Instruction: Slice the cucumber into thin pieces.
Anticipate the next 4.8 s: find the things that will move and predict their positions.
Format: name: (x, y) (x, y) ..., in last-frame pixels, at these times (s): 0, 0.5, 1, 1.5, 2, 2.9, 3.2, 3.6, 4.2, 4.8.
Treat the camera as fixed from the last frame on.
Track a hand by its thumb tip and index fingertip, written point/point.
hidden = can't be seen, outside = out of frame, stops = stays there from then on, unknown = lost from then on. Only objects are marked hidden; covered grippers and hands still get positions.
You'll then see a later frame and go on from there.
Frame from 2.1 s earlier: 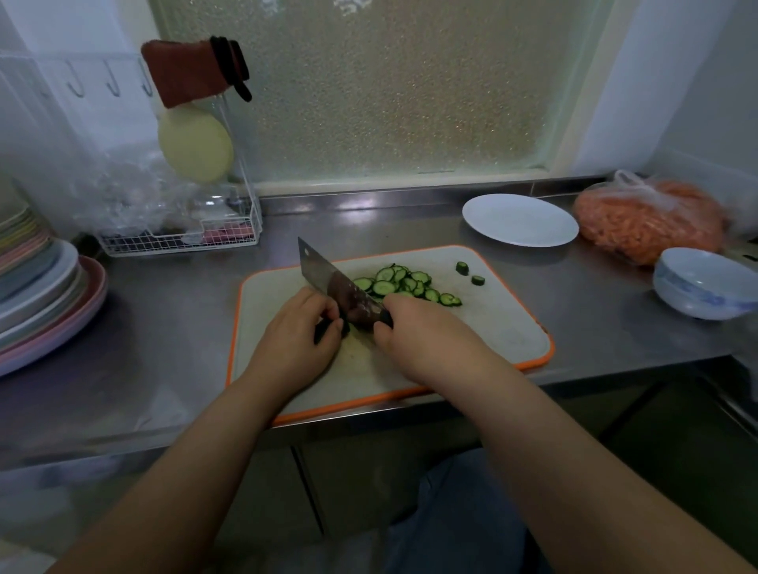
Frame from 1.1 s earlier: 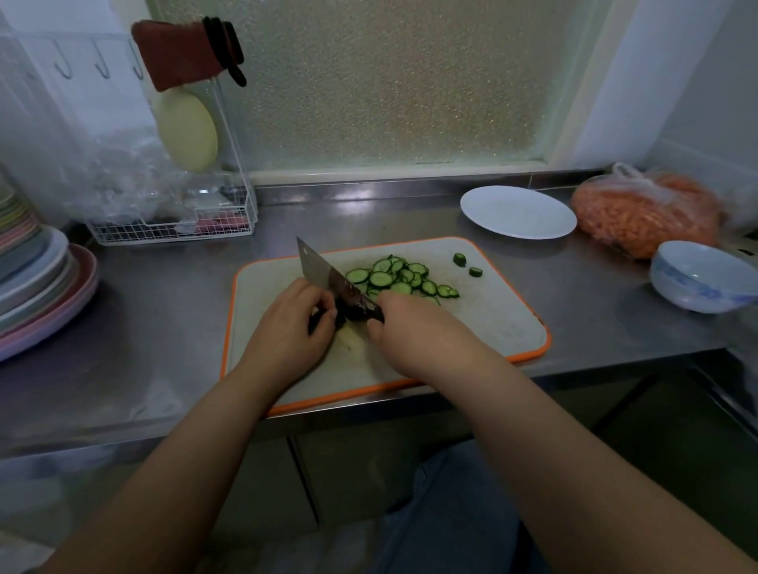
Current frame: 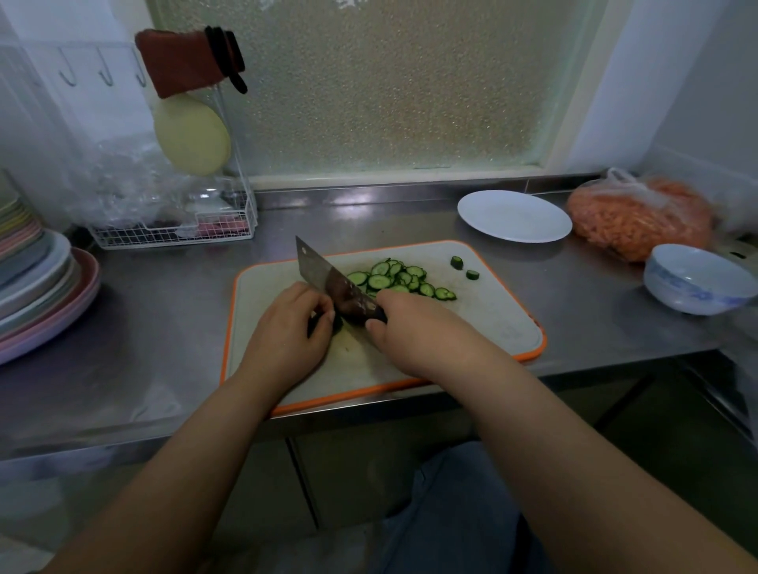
steel cleaver with black handle: (336, 284) (334, 297) (335, 287) (329, 298) (333, 290) (340, 297) (334, 292) (326, 290) (348, 277) (419, 303)
left hand: (330, 314)/(329, 316) (329, 315)/(326, 315) (328, 316)/(327, 317) (326, 320)/(326, 318) (326, 316)/(324, 318) (324, 320)/(320, 322) (323, 319)/(321, 322) (323, 321)/(322, 321) (328, 317)/(321, 316) (425, 352)/(424, 269)
right hand: (366, 313)/(373, 314) (361, 326)/(365, 325) (362, 318)/(369, 317) (357, 329)/(359, 322) (359, 321)/(366, 322) (362, 321)/(373, 328) (357, 320)/(368, 323) (351, 321)/(361, 320) (375, 292)/(394, 320) (425, 306)/(441, 270)

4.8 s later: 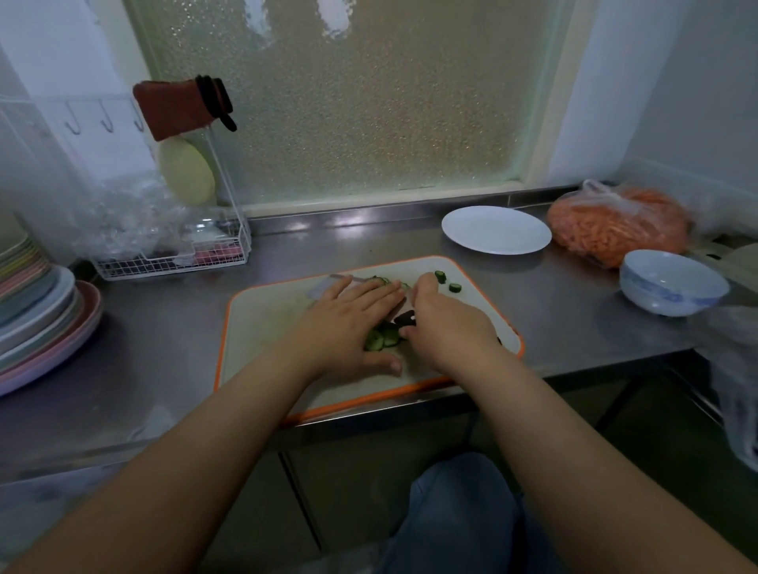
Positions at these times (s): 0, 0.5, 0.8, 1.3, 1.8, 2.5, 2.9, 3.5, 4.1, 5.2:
steel cleaver with black handle: (397, 317) (433, 286) (383, 273) (323, 318) (315, 306) (322, 316) (318, 309) (315, 317) (307, 312) (303, 314)
left hand: (404, 363)/(402, 285) (375, 307)/(356, 279) (329, 317)/(316, 317) (321, 345)/(317, 337) (322, 338)/(319, 339) (319, 341)/(316, 341) (318, 341)/(317, 341) (317, 343)/(312, 343) (313, 343)/(312, 343) (311, 348)/(311, 348)
right hand: (402, 319)/(417, 285) (463, 306)/(480, 284) (403, 297)/(409, 310) (352, 340)/(358, 352) (359, 331)/(360, 334) (355, 339)/(362, 341) (356, 336)/(359, 338) (345, 346)/(353, 351) (355, 337)/(352, 340) (353, 339)/(351, 340)

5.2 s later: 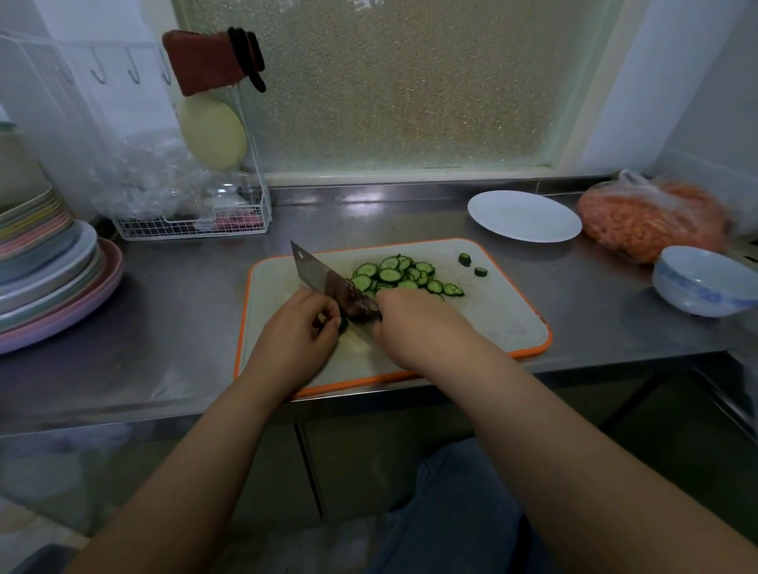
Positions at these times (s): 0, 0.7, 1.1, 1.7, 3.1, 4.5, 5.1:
steel cleaver with black handle: (333, 286) (339, 291) (334, 289) (338, 292) (363, 251) (435, 289) (409, 249)
left hand: (336, 321)/(337, 321) (334, 322)/(332, 322) (336, 321)/(336, 323) (332, 325)/(330, 326) (343, 313)/(326, 285) (421, 321)/(402, 255) (335, 286)/(336, 288)
right hand: (382, 316)/(379, 316) (370, 321)/(375, 326) (379, 318)/(378, 317) (369, 321)/(376, 327) (383, 289)/(405, 299) (469, 304)/(483, 265) (439, 279)/(446, 288)

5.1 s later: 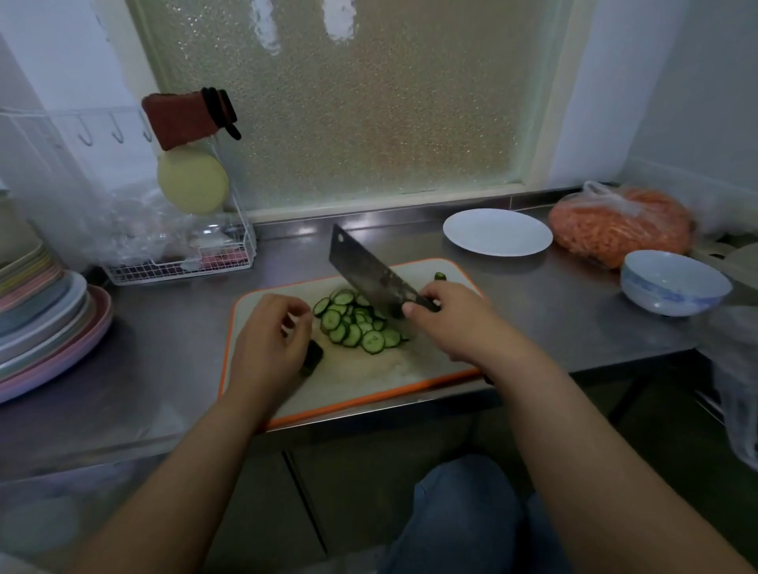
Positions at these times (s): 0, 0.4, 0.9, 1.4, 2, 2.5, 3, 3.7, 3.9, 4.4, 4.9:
steel cleaver with black handle: (372, 276) (312, 327) (304, 319) (301, 327) (303, 323) (305, 329) (300, 325) (302, 321) (296, 325) stops
left hand: (308, 315)/(309, 317) (317, 347)/(314, 349) (315, 347)/(312, 348) (317, 349)/(310, 351) (311, 352)/(310, 353) (310, 353)/(309, 353) (310, 351)/(308, 351) (307, 354)/(305, 355) stops
right hand: (402, 301)/(411, 309) (345, 343)/(353, 346) (349, 337)/(355, 344) (337, 348)/(341, 352) (348, 341)/(350, 349) (340, 352)/(347, 355) (344, 345)/(347, 354) (342, 346)/(348, 352) (342, 343)/(345, 352) (336, 350)/(340, 356) (342, 346)/(347, 351)

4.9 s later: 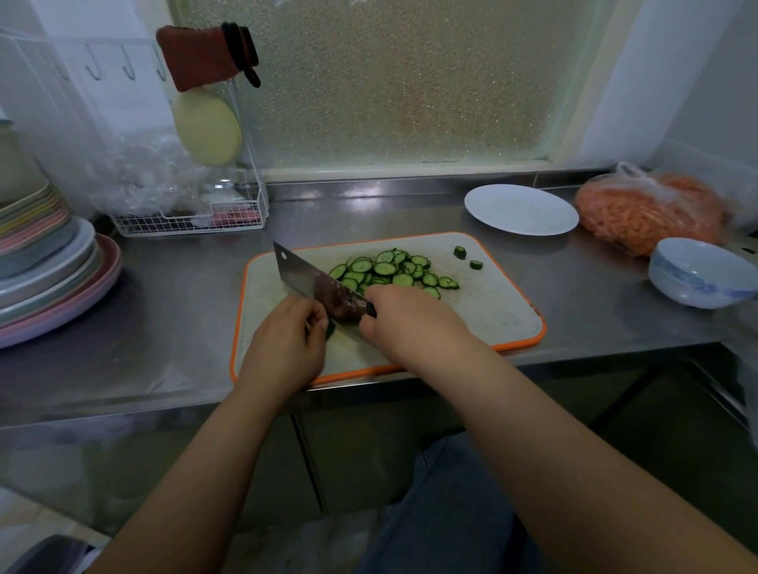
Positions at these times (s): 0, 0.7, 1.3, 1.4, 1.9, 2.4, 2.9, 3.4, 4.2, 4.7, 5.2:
steel cleaver with black handle: (319, 288) (319, 288) (309, 294) (318, 288) (312, 288) (313, 289) (304, 293) (312, 287) (313, 287) (306, 290) (313, 281)
right hand: (364, 313)/(370, 318) (360, 316)/(366, 321) (350, 319)/(350, 317) (355, 315)/(358, 318) (357, 310)/(359, 312) (350, 317)/(355, 318) (346, 317)/(349, 317) (351, 316)/(357, 318) (351, 314)/(358, 319) (345, 316)/(351, 318) (348, 307)/(357, 319)

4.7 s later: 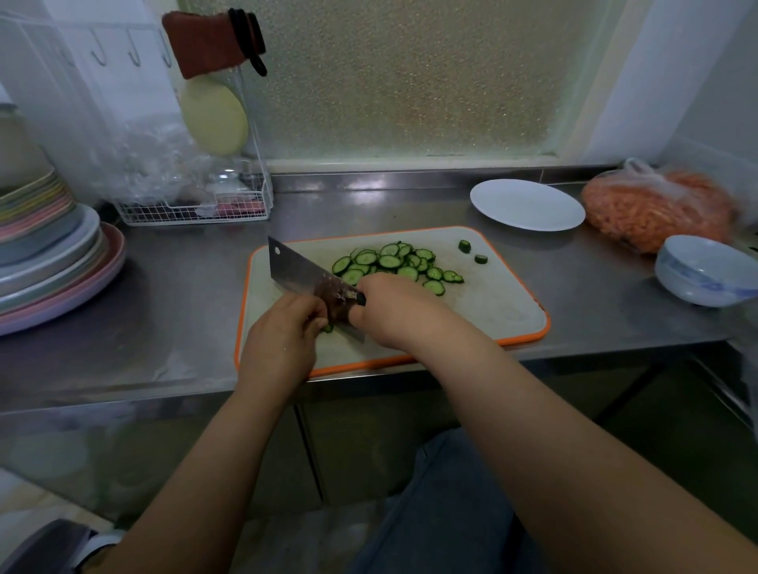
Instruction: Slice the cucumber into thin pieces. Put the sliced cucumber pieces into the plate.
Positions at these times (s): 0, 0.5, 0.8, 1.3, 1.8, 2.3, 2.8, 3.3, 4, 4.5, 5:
steel cleaver with black handle: (311, 281) (318, 273) (358, 251) (373, 273) (439, 263) (467, 252) (543, 214) (594, 223) (506, 222) (492, 245) (504, 284)
white plate: (527, 205) (527, 205) (527, 205) (527, 205) (527, 205) (527, 205) (527, 205) (527, 200) (407, 182) (371, 206) (373, 202)
left hand: (320, 317)/(324, 318) (335, 323)/(328, 313) (331, 297)/(330, 293) (401, 306)/(402, 273) (346, 264)/(337, 258) (354, 285)/(318, 268) (449, 214)/(450, 222) (498, 210)/(503, 219) (369, 207)/(378, 204) (343, 205)/(323, 225) (421, 226)/(418, 241)
right hand: (350, 308)/(356, 309) (353, 299)/(362, 311) (407, 263)/(404, 297) (407, 301)/(430, 267) (477, 284)/(485, 281) (500, 274)/(495, 277) (556, 243)/(548, 251) (599, 258)/(602, 261) (522, 247)/(521, 256) (519, 263)/(515, 280) (534, 292)/(535, 308)

